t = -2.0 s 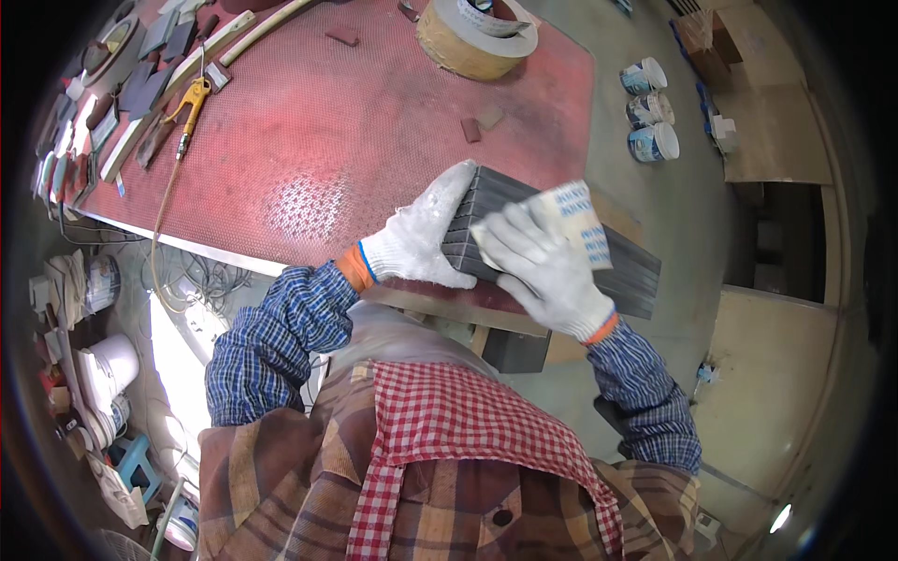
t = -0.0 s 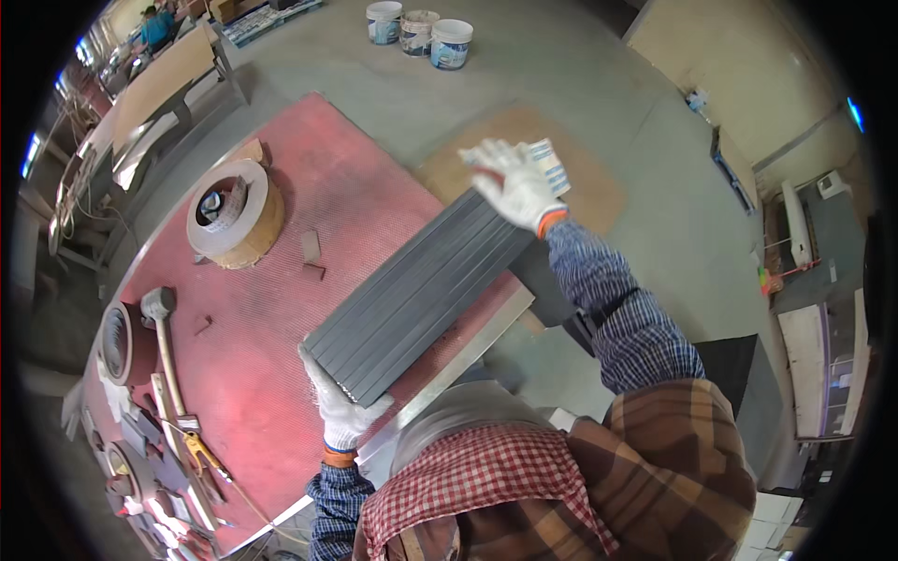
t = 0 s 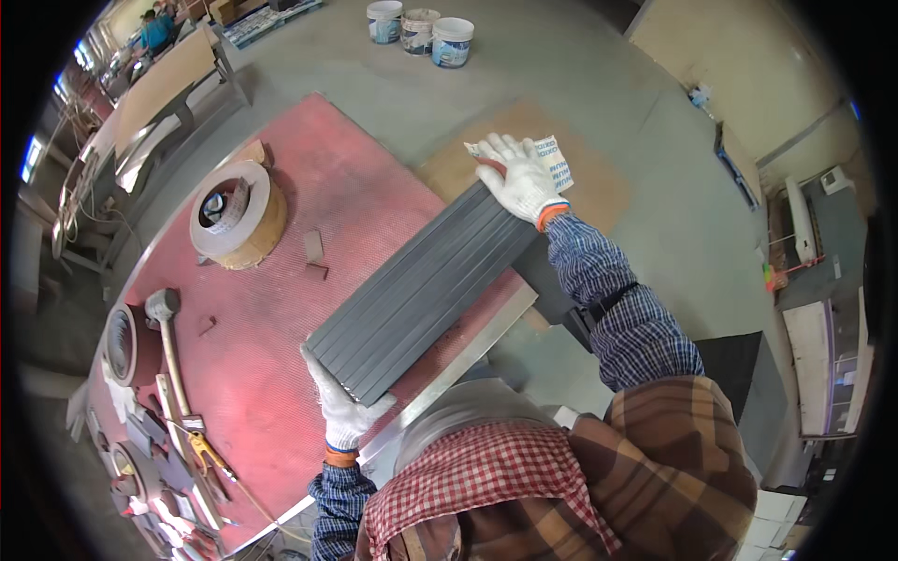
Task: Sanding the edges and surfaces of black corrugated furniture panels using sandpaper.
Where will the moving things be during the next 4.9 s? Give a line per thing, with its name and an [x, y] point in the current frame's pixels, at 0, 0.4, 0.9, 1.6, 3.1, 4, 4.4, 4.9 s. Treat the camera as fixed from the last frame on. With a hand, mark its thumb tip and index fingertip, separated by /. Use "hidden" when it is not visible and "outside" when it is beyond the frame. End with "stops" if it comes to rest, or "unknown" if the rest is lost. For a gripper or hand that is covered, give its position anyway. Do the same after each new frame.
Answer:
stack of black panels: [428, 288] [440, 282] [448, 257] [454, 254] [451, 262] [445, 263] [459, 257] [445, 274]
sandpaper sheet with printed backing: [533, 164] [520, 195] [561, 203] [503, 278] [582, 195] [522, 203] [432, 283] [404, 264]
left hand: [396, 399]/[301, 346] [404, 390]/[342, 309] [403, 378]/[346, 301] [400, 377]/[344, 300] [396, 377]/[343, 299] [402, 377]/[345, 305] [403, 384]/[344, 306] [401, 418]/[299, 338]
right hand: [474, 173]/[469, 141] [466, 233]/[449, 207] [509, 227]/[500, 207] [465, 312]/[451, 290] [524, 229]/[513, 200] [474, 264]/[458, 231] [406, 350]/[373, 313] [374, 328]/[342, 290]

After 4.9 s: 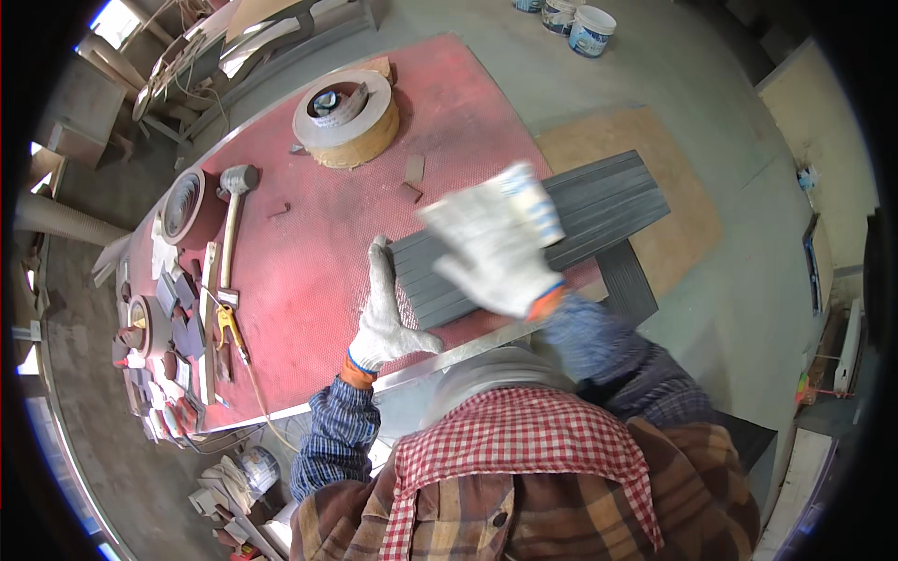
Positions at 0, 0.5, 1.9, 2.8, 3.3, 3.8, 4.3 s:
stack of black panels: [540, 236] [532, 244] [536, 234] [567, 228] [547, 233] [548, 231] [526, 228]
sandpaper sheet with printed backing: [508, 210] [557, 210] [500, 232] [651, 188] [642, 170] [645, 169] [637, 163]
left hand: [444, 357]/[376, 245] [464, 332]/[396, 252] [454, 345]/[390, 256] [471, 297]/[434, 219] [345, 292]/[344, 262] [352, 298]/[347, 265] [539, 277]/[484, 185]
right hand: [455, 260]/[440, 212] [498, 237]/[489, 190] [458, 301]/[439, 258] [660, 185]/[643, 186] [650, 194]/[637, 163] [657, 189]/[641, 166] [641, 202]/[637, 171]

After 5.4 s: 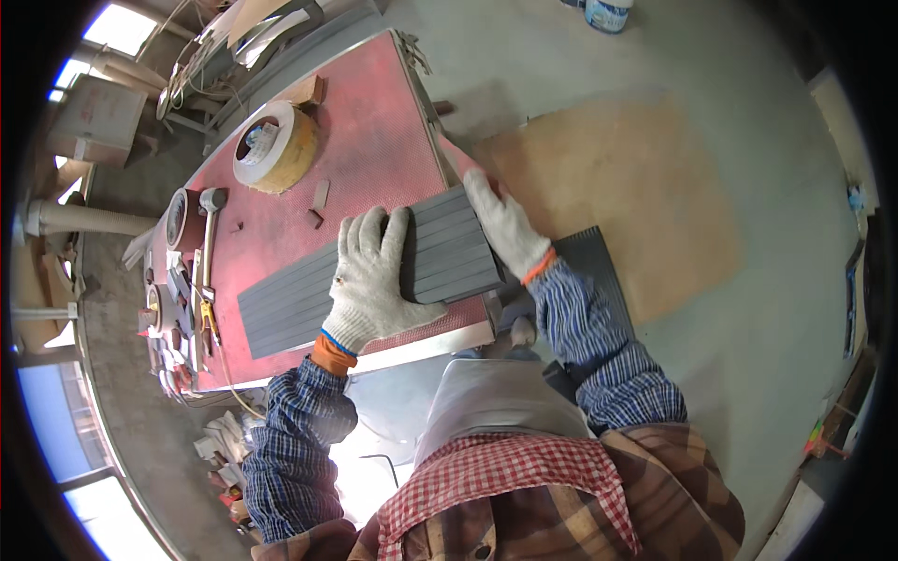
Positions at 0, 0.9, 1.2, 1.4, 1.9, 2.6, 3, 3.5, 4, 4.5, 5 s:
stack of black panels: [368, 276] [427, 258] [438, 258] [421, 260] [421, 264] [431, 252] [421, 256] [424, 257] [417, 263] [419, 277] [420, 279]
sandpaper sheet with printed backing: [466, 165] [504, 249] [498, 242] [523, 251] [511, 249] [490, 261] [484, 260] [506, 268] [498, 247] [482, 232] [479, 228]
left hand: [432, 307]/[399, 205] [406, 328]/[367, 224] [396, 335]/[367, 232] [399, 337]/[357, 226] [393, 339]/[360, 227] [406, 336]/[368, 221] [397, 335]/[363, 226] [403, 337]/[362, 223] [398, 338]/[357, 222] [399, 359]/[356, 230] [399, 359]/[349, 232]
right hand: [487, 198]/[466, 177] [476, 263]/[471, 229] [470, 270]/[460, 221] [485, 237]/[481, 213] [481, 229]/[474, 214] [476, 326]/[468, 268] [478, 339]/[461, 291] [482, 304]/[472, 268] [476, 253]/[467, 227] [478, 243]/[463, 235] [478, 243]/[460, 243]

